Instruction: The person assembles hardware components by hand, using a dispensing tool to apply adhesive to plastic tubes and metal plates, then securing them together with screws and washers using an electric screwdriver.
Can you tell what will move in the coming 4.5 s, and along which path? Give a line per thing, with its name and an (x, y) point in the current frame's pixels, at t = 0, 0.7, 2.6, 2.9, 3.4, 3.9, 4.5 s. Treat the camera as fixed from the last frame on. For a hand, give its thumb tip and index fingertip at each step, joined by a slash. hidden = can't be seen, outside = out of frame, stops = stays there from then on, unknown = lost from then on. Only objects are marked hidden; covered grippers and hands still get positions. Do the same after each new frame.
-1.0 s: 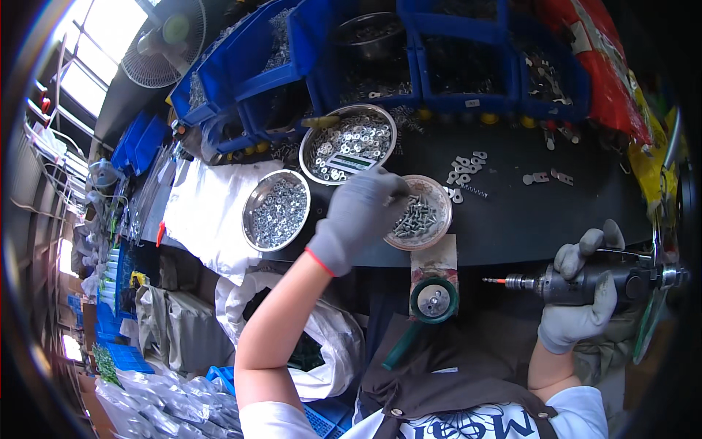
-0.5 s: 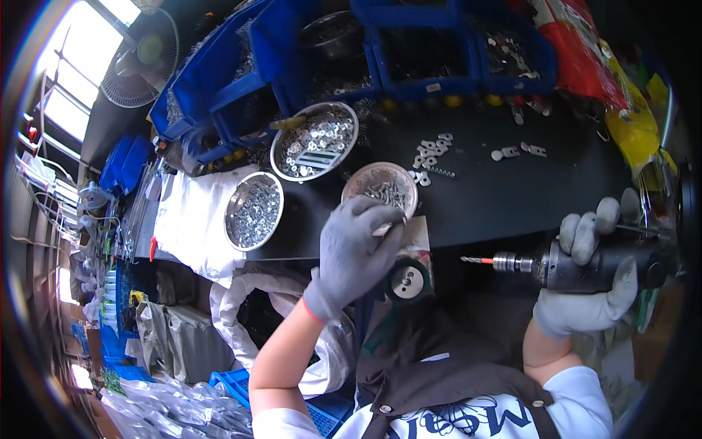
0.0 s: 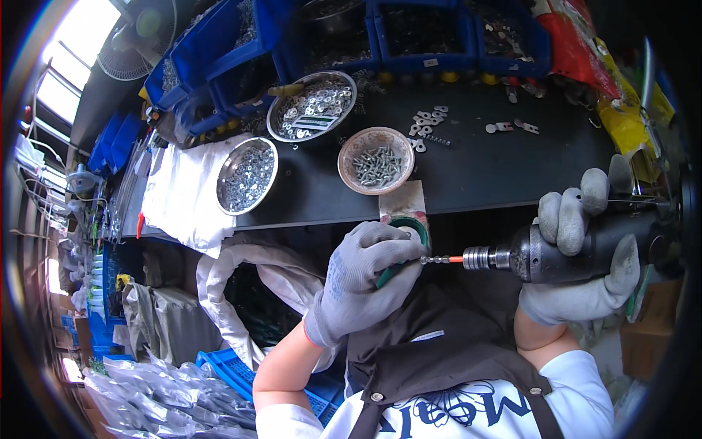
black electric screwdriver: (570, 254) (507, 262) (569, 218) (615, 171) (618, 168) (620, 139) hidden
small silver screw: (426, 260) (409, 275) (496, 244) (540, 202) (569, 169) hidden hidden
left hand: (411, 265)/(423, 251) (402, 281)/(410, 272) (348, 241)/(332, 224) (324, 109)/(319, 107) (314, 104)/(309, 100) (396, 252)/(392, 237) (284, 197)/(274, 183)
right hand: (627, 245)/(601, 138) (610, 238)/(578, 144) (552, 201)/(553, 159) (631, 158)/(627, 148) (627, 157)/(626, 154) (570, 106)/(573, 87) (566, 90)/(569, 85)

